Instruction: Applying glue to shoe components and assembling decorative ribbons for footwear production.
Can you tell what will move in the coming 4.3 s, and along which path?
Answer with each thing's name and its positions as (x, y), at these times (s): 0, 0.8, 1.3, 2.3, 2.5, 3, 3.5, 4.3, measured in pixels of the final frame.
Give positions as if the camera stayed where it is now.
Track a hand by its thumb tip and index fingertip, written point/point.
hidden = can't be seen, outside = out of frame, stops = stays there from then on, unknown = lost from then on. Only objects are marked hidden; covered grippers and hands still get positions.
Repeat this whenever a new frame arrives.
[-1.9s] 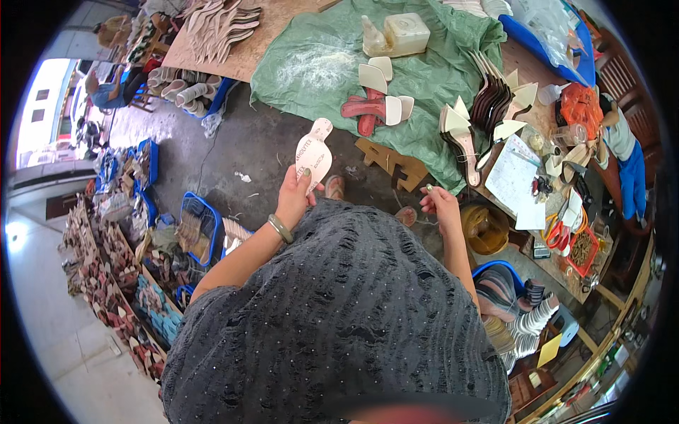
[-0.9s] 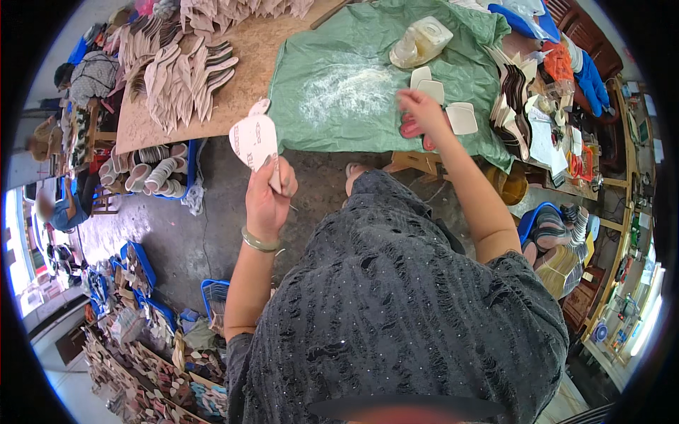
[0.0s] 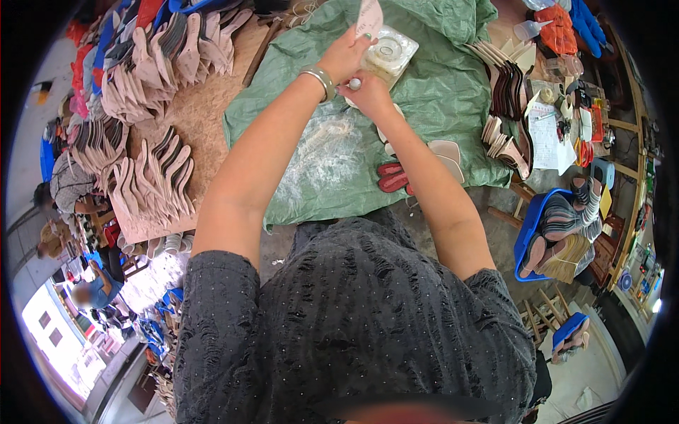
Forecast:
pink pointed shoe insole board: (369, 17) (391, 20) (396, 25) (311, 25) (267, 90) (250, 153) (249, 168) (250, 161)
translucent cut-bottle cover: (355, 89) (360, 102) (345, 116) (407, 61) (394, 39) (382, 42) stops
yellow glue brush: hidden hidden hidden (346, 112) (346, 112) (346, 112) (368, 96) (369, 95)
left hand: (367, 37)/(369, 27) (383, 83)/(397, 41) (389, 53)/(398, 35) (308, 35)/(318, 22) (262, 108)/(269, 96) (250, 184)/(253, 170) (250, 196)/(252, 184) (252, 185)/(253, 176)
right hand: (337, 91)/(346, 82) (338, 107)/(340, 99) (338, 121)/(340, 113) (406, 48)/(426, 41) (391, 23)/(416, 17) (367, 74)/(392, 62) (386, 108)/(389, 108) (383, 99)/(390, 86)

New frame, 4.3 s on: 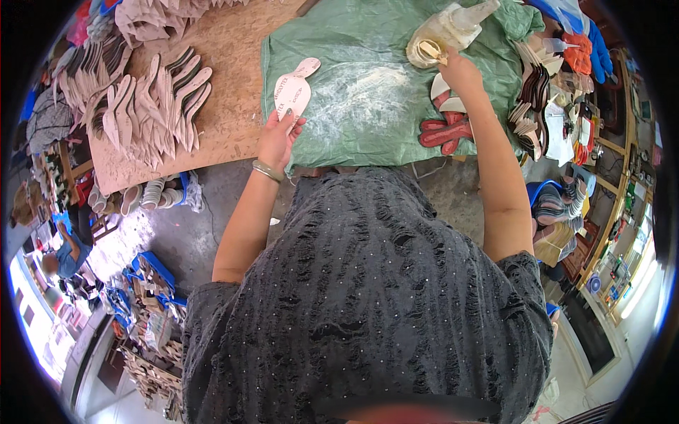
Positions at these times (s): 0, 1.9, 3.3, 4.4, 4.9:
pink pointed shoe insole board: (294, 89) (294, 98) (294, 97) (274, 74) (294, 63)
yellow glue brush: (435, 54) (320, 86) (316, 72) (383, 53) (438, 53)
left hand: (291, 114)/(292, 107) (293, 129)/(296, 123) (277, 123)/(273, 115) (265, 100)/(249, 96) (275, 100)/(284, 103)
right hand: (442, 62)/(448, 53) (345, 94)/(339, 88) (335, 75)/(330, 71) (398, 65)/(395, 59) (443, 57)/(444, 58)

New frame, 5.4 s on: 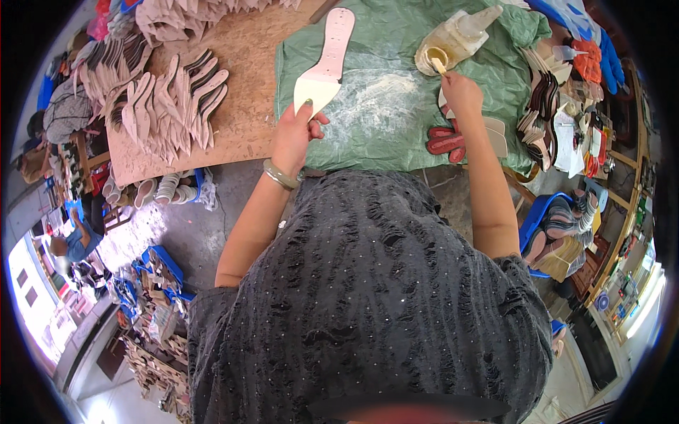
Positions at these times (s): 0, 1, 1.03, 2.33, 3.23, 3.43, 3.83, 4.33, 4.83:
pink pointed shoe insole board: (327, 68) (330, 69) (329, 71) (351, 90) (352, 89) (352, 93) (350, 84) (335, 86) (324, 90)
yellow glue brush: (440, 68) (377, 78) (378, 76) (355, 92) (347, 101) (358, 89) (351, 92) (363, 78) (392, 53)
left hand: (310, 103)/(319, 105) (310, 104)/(319, 104) (310, 104)/(319, 105) (319, 123)/(327, 124) (323, 124)/(329, 127) (323, 125)/(329, 127) (319, 121)/(324, 123) (309, 122)/(315, 122) (293, 127)/(301, 126)
right hand: (445, 76)/(447, 80) (399, 98)/(396, 88) (401, 97)/(397, 86) (380, 104)/(374, 95) (381, 109)/(373, 100) (382, 105)/(375, 96) (382, 104)/(373, 94) (386, 92)/(381, 84) (410, 69)/(408, 60)

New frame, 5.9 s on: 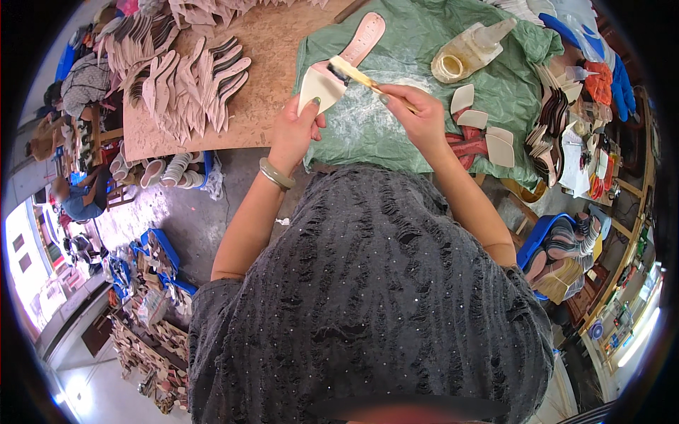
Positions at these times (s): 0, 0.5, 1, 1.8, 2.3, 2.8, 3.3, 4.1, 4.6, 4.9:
pink pointed shoe insole board: (338, 67) (337, 68) (311, 74) (316, 77) (303, 106) (300, 113) (300, 113) (296, 107) (288, 120) (288, 119)
translucent cut-bottle cover: (491, 35) (491, 35) (491, 35) (491, 35) (491, 35) (491, 35) (492, 35) (498, 43) (474, 45) (468, 50)
yellow glue brush: (363, 79) (333, 84) (418, 72) (471, 68) (453, 64) stops
left hand: (316, 102)/(322, 104) (315, 103)/(319, 105) (296, 106)/(293, 78) (288, 105)/(288, 87) (282, 134)/(286, 136) (281, 142)/(287, 147) (281, 141)/(288, 145) (278, 135)/(284, 140) (273, 147)/(279, 151) (273, 148)/(279, 152)
right hand: (386, 100)/(382, 89) (366, 93)/(358, 84) (448, 92)/(442, 85) (487, 77)/(487, 78) (459, 60)/(463, 60) (453, 56)/(461, 57) (500, 25)/(504, 16) (517, 50)/(519, 38) (477, 49)/(480, 38) (479, 49)/(484, 37)

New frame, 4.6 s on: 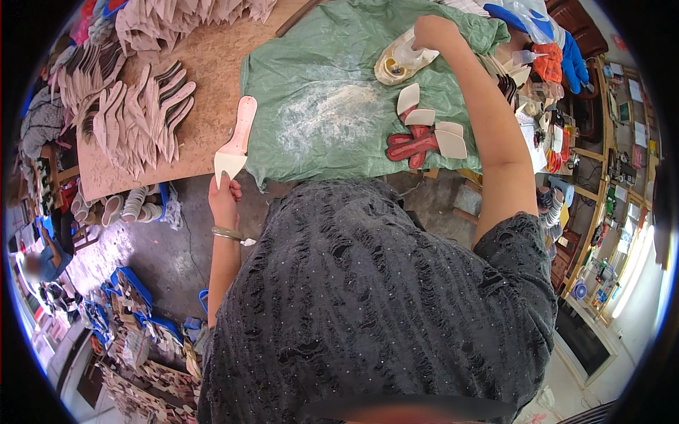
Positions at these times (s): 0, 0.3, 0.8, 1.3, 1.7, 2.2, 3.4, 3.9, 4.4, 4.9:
pink pointed shoe insole board: (236, 143) (236, 142) (238, 136) (238, 136) (244, 132) (251, 129) (255, 150) (256, 139) (243, 253) (253, 283)
translucent cut-bottle cover: (417, 45) (410, 50) (399, 63) (394, 68) (394, 67) (393, 68) (399, 72) stops
left hand: (225, 173)/(231, 175) (224, 173)/(230, 176) (225, 167)/(232, 170) (225, 166)/(231, 170) (235, 159)/(241, 160) (242, 155)/(248, 155) (250, 181)/(255, 179) (265, 193)/(273, 188) (267, 294)/(266, 282) (275, 314)/(270, 302)
right hand: (420, 48)/(423, 36) (422, 48)/(426, 35) (412, 59)/(418, 48) (407, 65)/(414, 58) (409, 65)/(416, 58) (405, 69)/(413, 62) (386, 49)/(393, 28) (298, 193)/(293, 194) (266, 291)/(277, 296) (275, 316)/(286, 317)

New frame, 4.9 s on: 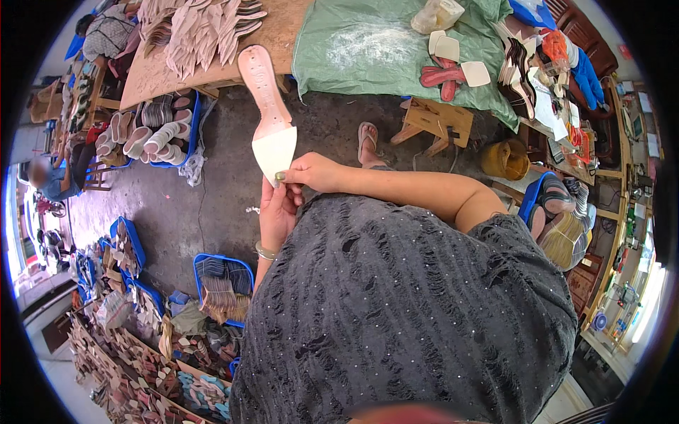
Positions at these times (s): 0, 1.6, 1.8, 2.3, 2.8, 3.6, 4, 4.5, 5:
pink pointed shoe insole board: (272, 119) (310, 67) (307, 79) (279, 134) (242, 172) (270, 144) (270, 154) (273, 143) (226, 173)
left hand: (280, 183)/(279, 166) outside outside outside outside unknown
right hand: (279, 177)/(292, 191) (331, 91)/(336, 101) (334, 102)/(341, 111) (319, 155)/(316, 163) (291, 178)/(294, 185) (307, 151)/(310, 162) (304, 158)/(308, 169) (310, 155)/(312, 165) (293, 187)/(274, 174)

